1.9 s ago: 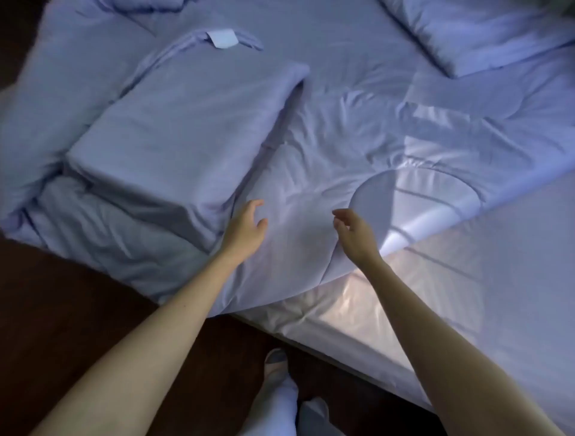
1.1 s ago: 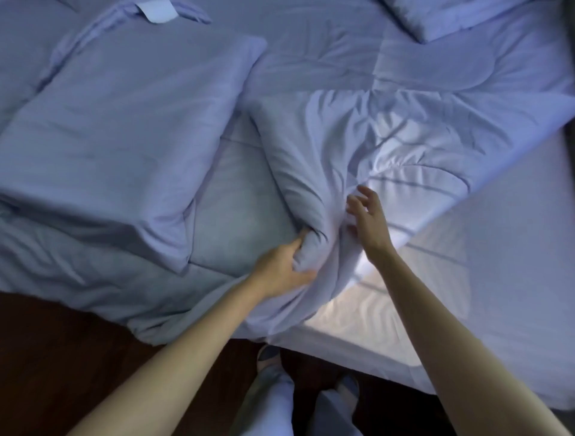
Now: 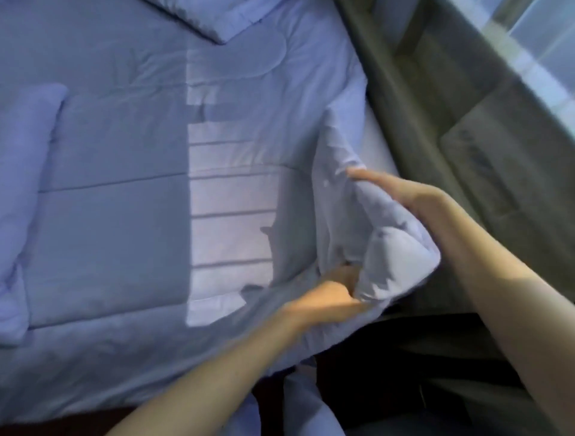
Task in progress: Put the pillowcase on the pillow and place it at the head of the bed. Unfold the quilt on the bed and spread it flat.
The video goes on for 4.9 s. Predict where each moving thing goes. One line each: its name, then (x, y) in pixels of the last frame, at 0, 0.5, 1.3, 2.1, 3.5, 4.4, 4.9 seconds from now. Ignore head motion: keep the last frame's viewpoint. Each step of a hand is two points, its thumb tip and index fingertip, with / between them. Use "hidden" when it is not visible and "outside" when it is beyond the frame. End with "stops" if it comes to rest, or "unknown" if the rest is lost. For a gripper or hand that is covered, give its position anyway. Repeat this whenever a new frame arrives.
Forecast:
lavender quilt: (198, 189) (258, 192) (190, 174) (190, 174) outside outside outside
left hand: (389, 306)/(376, 286) (282, 258)/(269, 235) (215, 279)/(204, 265) outside outside outside unknown
right hand: (347, 199)/(337, 219) (429, 258)/(433, 253) (298, 243)/(300, 225) outside outside outside outside

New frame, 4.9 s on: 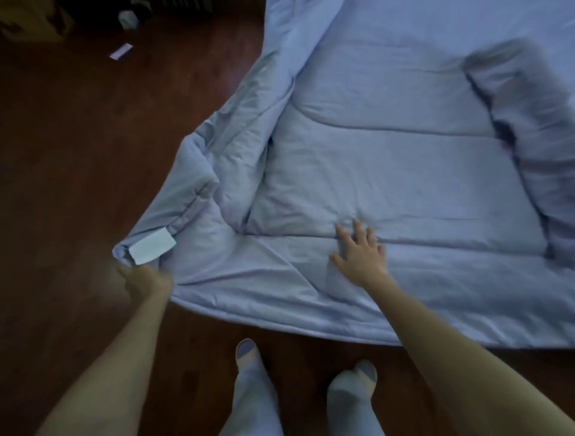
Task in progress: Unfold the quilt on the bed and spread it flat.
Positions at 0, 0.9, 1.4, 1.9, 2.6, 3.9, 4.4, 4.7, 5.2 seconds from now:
lavender quilt: (436, 131) (440, 110) (440, 110) (440, 110) (440, 110) outside outside outside outside
right hand: (332, 252)/(340, 224) (340, 219)/(336, 209) (243, 39)/(253, 28) outside outside outside outside outside outside

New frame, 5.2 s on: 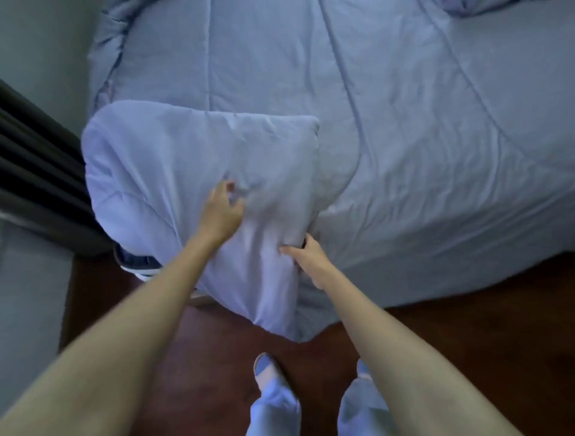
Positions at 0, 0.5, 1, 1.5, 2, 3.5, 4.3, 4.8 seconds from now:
lavender quilt: (332, 135) (313, 141) (230, 178) (176, 196) (315, 60) (315, 60) (294, 63) (267, 50)
left hand: (236, 197)/(227, 182) (243, 168)/(247, 128) outside (6, 412)/(14, 408) outside outside outside outside
right hand: (280, 251)/(287, 238) (244, 266)/(246, 257) (172, 362)/(164, 337) (138, 348)/(141, 316) outside outside outside outside

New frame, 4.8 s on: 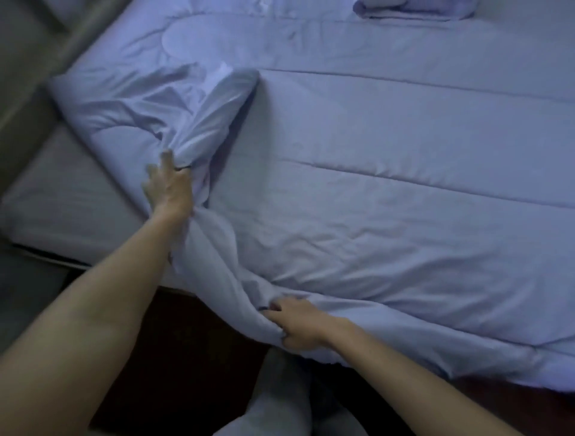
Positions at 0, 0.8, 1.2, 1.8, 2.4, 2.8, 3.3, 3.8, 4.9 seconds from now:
lavender quilt: (350, 171) (269, 149) (239, 138) (210, 144) (197, 162) (366, 204) stops
left hand: (183, 173)/(180, 162) (149, 248)/(141, 218) (23, 237)/(5, 214) outside outside outside (20, 200)/(14, 192) (117, 219)/(117, 199) (264, 212)/(263, 195)
right hand: (282, 336)/(260, 313) (196, 235)/(198, 214) (173, 225)/(177, 203) (88, 206)/(107, 182) (49, 198)/(53, 201) (55, 201)/(68, 194) (137, 207)/(157, 192) (146, 172)/(154, 157) (367, 243)/(378, 228)

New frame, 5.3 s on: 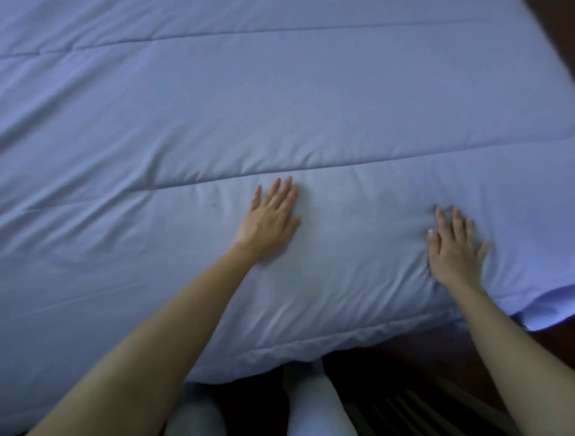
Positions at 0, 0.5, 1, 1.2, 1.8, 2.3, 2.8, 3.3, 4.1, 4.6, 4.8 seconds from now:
lavender quilt: (279, 171) (279, 171) (279, 171) (279, 171) (279, 171) (279, 171) outside outside outside outside outside
left hand: (290, 213)/(283, 185) (162, 223)/(124, 217) (432, 217)/(415, 190) (491, 213)/(474, 187) (507, 204)/(486, 180) (555, 239)/(532, 262) outside outside outside outside outside
right hand: (436, 230)/(447, 211) (257, 209)/(246, 186) (504, 162)/(499, 144) (561, 157)/(554, 139) outside/(572, 178) outside outside outside outside outside outside/(573, 145)

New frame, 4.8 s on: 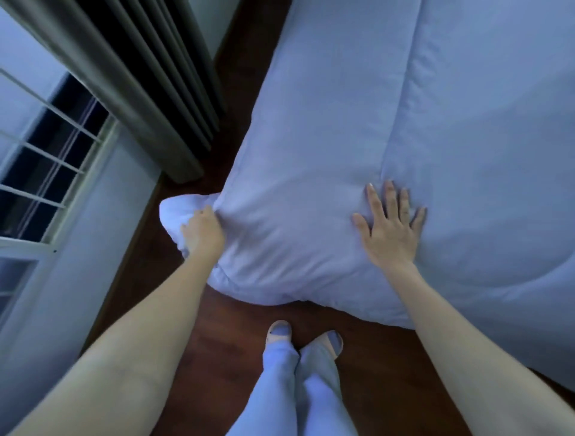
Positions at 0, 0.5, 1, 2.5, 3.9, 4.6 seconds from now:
lavender quilt: (404, 153) (559, 218) stops
left hand: (223, 222)/(221, 205) (430, 247)/(406, 212) outside outside outside outside
right hand: (359, 214)/(372, 187) (517, 245)/(528, 219) outside outside outside outside

